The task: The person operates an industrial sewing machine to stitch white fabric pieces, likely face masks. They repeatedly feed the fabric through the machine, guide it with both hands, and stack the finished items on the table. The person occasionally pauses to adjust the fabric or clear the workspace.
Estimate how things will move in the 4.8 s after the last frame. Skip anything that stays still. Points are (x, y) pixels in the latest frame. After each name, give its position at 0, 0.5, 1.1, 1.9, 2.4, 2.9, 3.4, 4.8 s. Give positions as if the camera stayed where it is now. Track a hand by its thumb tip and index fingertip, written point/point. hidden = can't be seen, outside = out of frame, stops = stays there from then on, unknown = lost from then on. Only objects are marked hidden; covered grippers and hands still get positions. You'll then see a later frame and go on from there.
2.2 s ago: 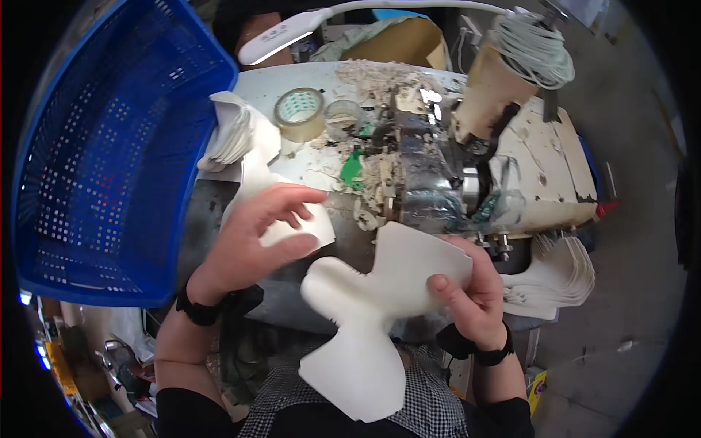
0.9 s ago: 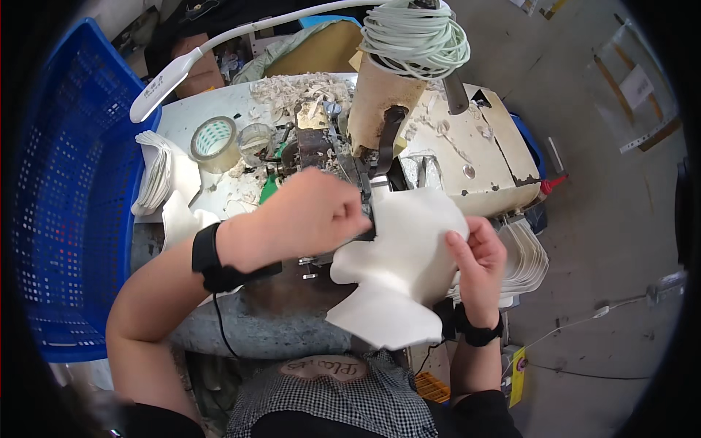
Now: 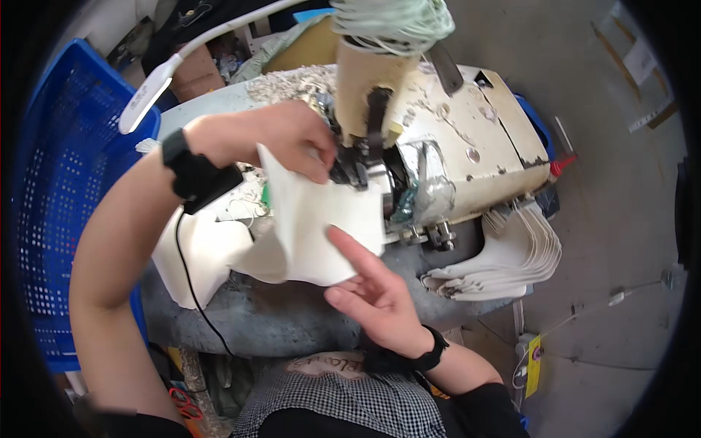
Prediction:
white shoe upper piece: (312, 232) (405, 220) (386, 277) (367, 262) (387, 254) (333, 261) (303, 238) (379, 280)
left hand: (320, 181)/(316, 170) (346, 183)/(335, 181) (378, 222)/(382, 260) (375, 206)/(349, 242) (374, 208)/(365, 232) (312, 213)/(308, 200) (298, 189)/(298, 180) (302, 232)/(290, 237)
right hand: (333, 299)/(334, 232) (425, 227)/(427, 208) (447, 314)/(440, 292) (415, 289)/(415, 260) (432, 285)/(432, 257) (353, 381)/(352, 296) (280, 381)/(286, 271) (391, 342)/(396, 321)

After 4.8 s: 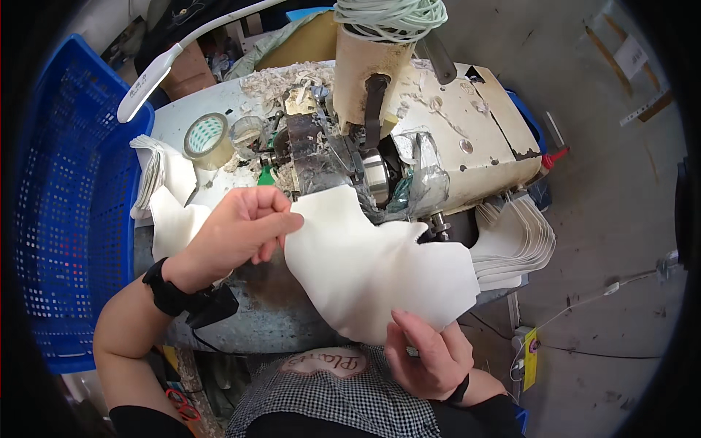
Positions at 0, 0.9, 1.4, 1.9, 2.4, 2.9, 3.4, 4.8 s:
white shoe upper piece: (378, 268) (439, 242) (587, 279) (562, 282) (502, 283) (505, 282) hidden hidden
white shoe upper piece: (175, 224) (175, 224) (175, 224) (175, 224) (175, 224) (175, 224) (175, 224) (217, 240)
left hand: (300, 221)/(288, 227) (336, 224)/(336, 227) (459, 298)/(477, 256) (455, 286)/(479, 244) (461, 287)/(477, 249) (460, 289)/(480, 248) (146, 255)/(125, 230) (192, 280)/(184, 274)
right hand: (392, 332)/(396, 309) (458, 300)/(473, 282) (570, 325)/(571, 299) (550, 313)/(551, 299) (526, 287)/(527, 283) (510, 278)/(515, 269) (439, 311)/(438, 306) (240, 247)/(253, 236)

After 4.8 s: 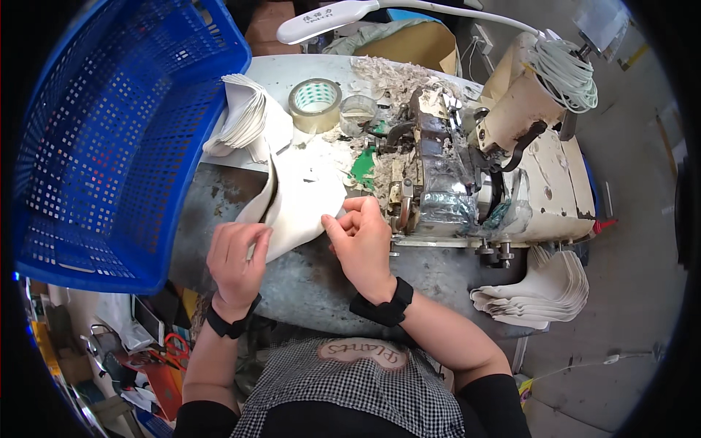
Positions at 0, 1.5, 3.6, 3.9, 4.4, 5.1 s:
white shoe upper piece: (301, 203) (421, 253) (465, 235) (486, 232) (530, 228) (441, 252)
left hand: (264, 235)/(261, 226) (435, 181)/(420, 186) (452, 176)/(439, 169) (452, 181)/(438, 177) (481, 214)/(433, 222) (457, 215)/(425, 233)
right hand: (325, 218)/(341, 210) (473, 232)/(478, 220) (467, 270)/(475, 241) (496, 253)/(501, 229) (561, 230)/(563, 217) (468, 300)/(476, 278)

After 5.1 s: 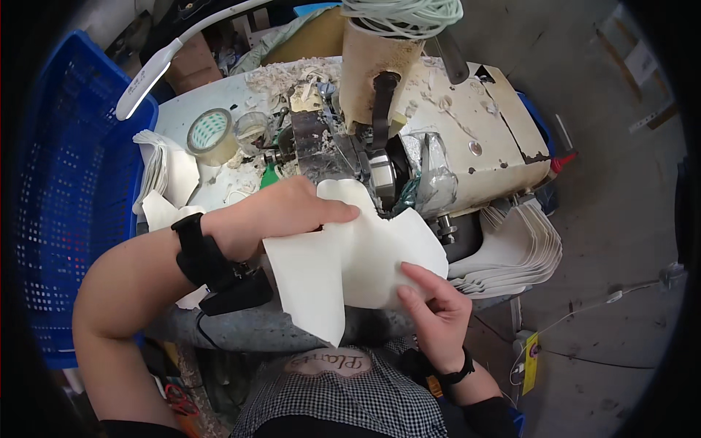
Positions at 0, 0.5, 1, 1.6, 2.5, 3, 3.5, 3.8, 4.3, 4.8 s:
white shoe upper piece: (350, 254) (374, 235) (341, 244) (308, 223) (477, 170) (383, 277) (413, 250) (530, 261) (586, 300) (515, 289)
left hand: (355, 210)/(330, 237) (341, 226)/(332, 220) (320, 206)/(319, 192) (313, 174)/(311, 168) (378, 250)/(348, 260) (299, 221)/(287, 227) (327, 209)/(322, 209) outside outside (478, 305)/(486, 244)
right hand: (403, 294)/(405, 269) (415, 300)/(413, 276) (360, 390)/(360, 293) (311, 376)/(313, 267) (518, 229)/(535, 194) (379, 336)/(397, 328) (419, 296)/(448, 301) (562, 280)/(568, 266) (568, 323)/(572, 304) (509, 282)/(516, 275)

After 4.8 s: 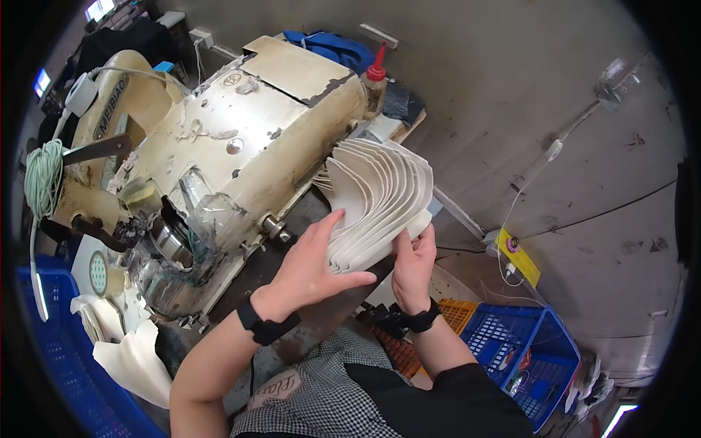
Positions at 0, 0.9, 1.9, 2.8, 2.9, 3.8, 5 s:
white shoe upper piece: (134, 364) (134, 364) (209, 382) (221, 322) (226, 312) (179, 318) (216, 266)
stack of white shoe upper pieces: (375, 199) (304, 232) stops
left hand: (367, 277)/(337, 211) (142, 366)/(121, 355) (136, 363)/(123, 330) (155, 267)/(158, 280) (163, 261)/(166, 274) (143, 288)/(143, 282) (157, 262)/(156, 258)
right hand: (400, 225)/(407, 211) outside (221, 343)/(205, 341) (226, 266)/(216, 252) (225, 264)/(219, 243) (207, 370)/(180, 327) (230, 266)/(218, 250)

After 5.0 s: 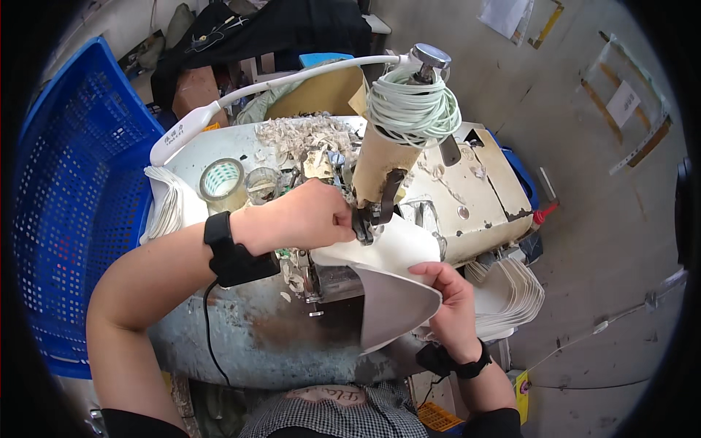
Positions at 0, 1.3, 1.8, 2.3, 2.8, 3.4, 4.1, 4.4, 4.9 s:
white shoe upper piece: (389, 279) (373, 324) (351, 311) (368, 299) (361, 311) (320, 281) (314, 282) (316, 278) (323, 284)
left hand: (347, 239)/(338, 232) (370, 300)/(363, 310) (347, 281)/(334, 290) (369, 270)/(350, 285) (334, 281)/(336, 266) (314, 235)/(313, 223) (311, 240)/(311, 229) (313, 236)/(315, 225) (324, 234)/(325, 223)
right hand: (413, 289)/(413, 273) (419, 358)/(419, 339) (398, 334)/(399, 310) (417, 323)/(420, 300) (398, 387)/(390, 347) (318, 413)/(309, 320) (310, 410)/(301, 320) (313, 415)/(299, 318) (333, 407)/(323, 311)

